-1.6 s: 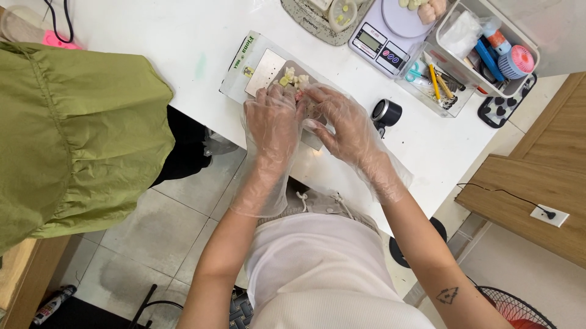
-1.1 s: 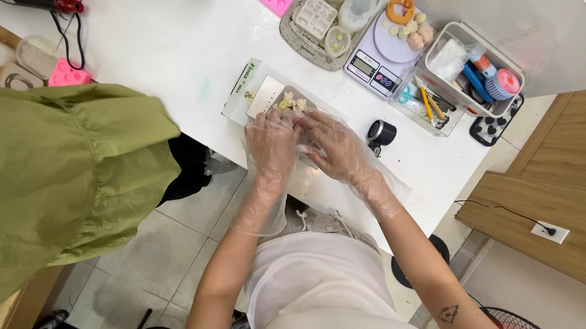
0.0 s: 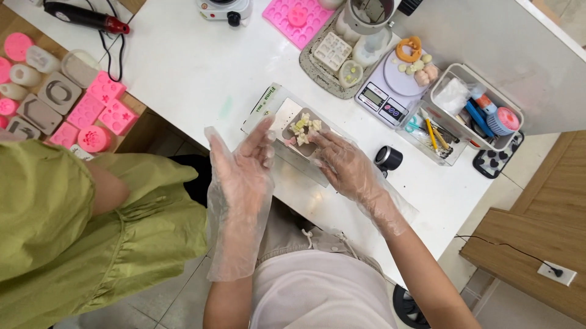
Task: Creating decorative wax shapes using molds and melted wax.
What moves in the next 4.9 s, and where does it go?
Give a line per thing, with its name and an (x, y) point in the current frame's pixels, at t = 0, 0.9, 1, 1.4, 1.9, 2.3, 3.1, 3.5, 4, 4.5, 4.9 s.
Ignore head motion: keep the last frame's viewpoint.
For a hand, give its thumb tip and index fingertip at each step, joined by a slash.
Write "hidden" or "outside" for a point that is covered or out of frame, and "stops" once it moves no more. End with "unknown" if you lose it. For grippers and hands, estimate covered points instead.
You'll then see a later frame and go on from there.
small pink wax flower: (290, 142) (290, 142) (290, 142) (290, 142) (290, 142) (290, 142) (297, 145) (297, 146) (298, 147) (276, 152) (287, 177)
left hand: (206, 135)/(263, 129) (223, 152)/(262, 148) (224, 152)/(262, 148) (228, 151)/(264, 148) (231, 148)/(261, 141) (284, 151)/(276, 128) (297, 153)/(294, 139) (296, 157)/(295, 143) (296, 154)/(294, 145) (274, 160)/(273, 152) (285, 185)/(284, 178)
right hand: (321, 165)/(315, 139) (321, 167)/(317, 145) (320, 168)/(316, 147) (322, 168)/(319, 151) (319, 160)/(337, 137) (308, 164)/(337, 119) (308, 164)/(326, 118) (306, 161)/(325, 116) (303, 153)/(327, 111) (307, 152)/(322, 114) (312, 157)/(317, 110)

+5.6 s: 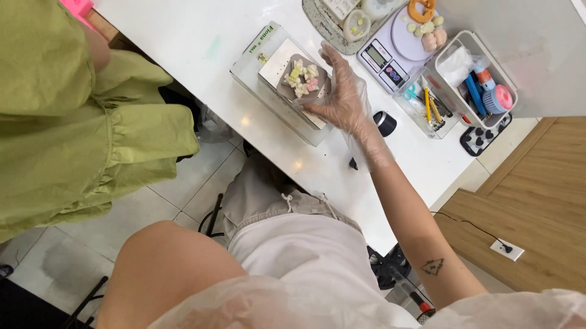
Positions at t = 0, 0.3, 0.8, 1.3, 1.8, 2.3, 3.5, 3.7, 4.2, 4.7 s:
small pink wax flower: (291, 174) (301, 199) (318, 244) (278, 220) (274, 205) (277, 205) (338, 160) (345, 176) (355, 182) (322, 104)
gray square mold with wax flowers: (303, 80) (309, 71) (306, 88) (303, 92) (302, 89) (304, 92) (285, 85) stops
right hand: (298, 112)/(325, 45) (294, 98)/(335, 43) (301, 106)/(329, 53) (301, 117)/(322, 64) (302, 117)/(332, 67) (302, 127)/(318, 77) (349, 154)/(336, 149) (364, 165)/(356, 160) (374, 177)/(368, 163) (359, 74)/(359, 110)

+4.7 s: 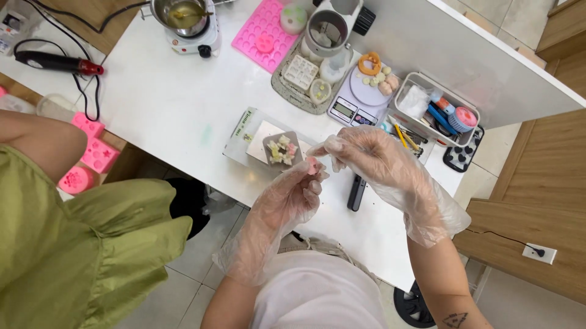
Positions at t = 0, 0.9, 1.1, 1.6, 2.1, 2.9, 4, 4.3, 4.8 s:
small pink wax flower: (311, 166) (203, 87) (170, 68) (163, 51) (165, 47) (158, 43) (167, 7) (171, 7) (177, 4)
long gold spoon: (189, 15) (189, 15) (189, 15) (184, 13) (183, 7) (195, 10) outside outside outside
left hand: (306, 165)/(322, 157) (194, 84)/(203, 92) (160, 69)/(171, 75) (154, 51)/(166, 60) (160, 47)/(168, 51) (150, 41)/(160, 46) (159, 4)/(169, 9) (166, 4)/(175, 9) outside/(181, 9)
right hand: (332, 145)/(342, 168) (217, 61)/(219, 50) (225, 41)/(238, 28) (202, 23)/(208, 23) (195, 4)/(197, 6) outside/(214, 10) outside outside outside

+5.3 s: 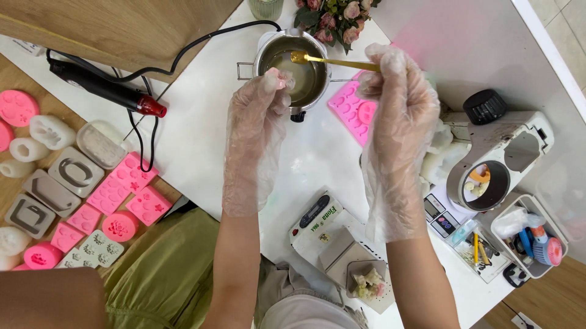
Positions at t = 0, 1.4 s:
left hand: (272, 77)/(281, 81) (381, 308)/(377, 309)
right hand: (395, 59)/(374, 52) outside/(452, 311)

